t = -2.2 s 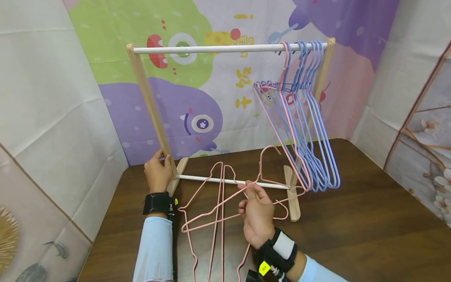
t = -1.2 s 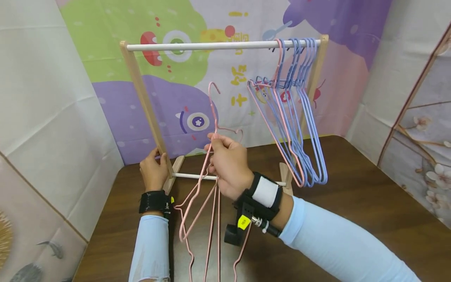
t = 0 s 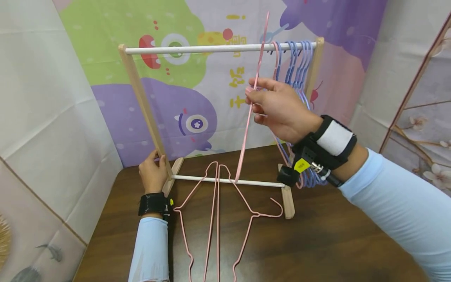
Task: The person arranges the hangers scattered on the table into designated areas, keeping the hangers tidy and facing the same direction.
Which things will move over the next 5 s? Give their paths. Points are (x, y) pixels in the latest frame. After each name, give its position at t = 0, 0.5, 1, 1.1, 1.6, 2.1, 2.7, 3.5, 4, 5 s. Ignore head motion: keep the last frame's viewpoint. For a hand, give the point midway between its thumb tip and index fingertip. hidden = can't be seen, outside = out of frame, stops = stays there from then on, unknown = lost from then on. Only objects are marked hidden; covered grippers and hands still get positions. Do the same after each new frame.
pink wire hanger: (249, 121) (267, 125) (266, 131) stops
pink wire hanger: (234, 222) (234, 222) (234, 222) (234, 222) (234, 222) (234, 222) (234, 222) (236, 224) (232, 222) (220, 218)
right hand: (243, 90) (256, 98) (255, 109) (256, 109) (249, 120) (221, 163) (224, 206) (244, 226) (239, 221) (216, 200)

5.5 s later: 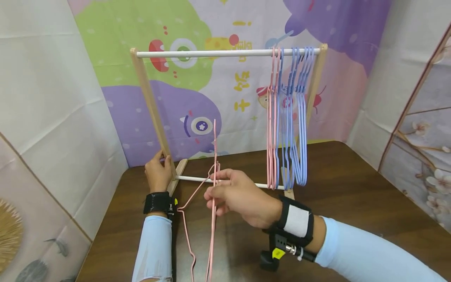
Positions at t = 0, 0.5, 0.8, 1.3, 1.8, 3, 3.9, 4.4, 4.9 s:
pink wire hanger: (214, 200) (225, 160) (238, 138) (253, 130) (257, 132) (258, 128) stops
pink wire hanger: (198, 225) (198, 225) (198, 225) (198, 225) (198, 225) (198, 225) (199, 221) (214, 208) (230, 203)
right hand: (208, 183) (219, 136) (233, 112) (248, 110) (247, 125) (193, 203) (187, 234) (208, 223) (224, 218)

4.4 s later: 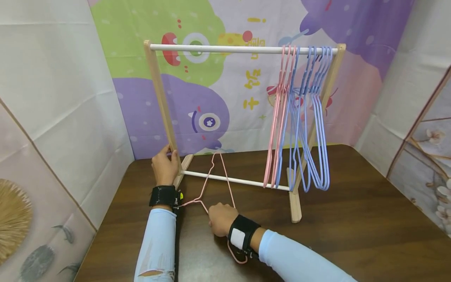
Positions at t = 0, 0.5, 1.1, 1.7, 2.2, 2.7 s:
pink wire hanger: (220, 205) (235, 201) (224, 194) (220, 167) (244, 147) hidden
right hand: (212, 220) (229, 215) (217, 198) (213, 177) (233, 149) unknown

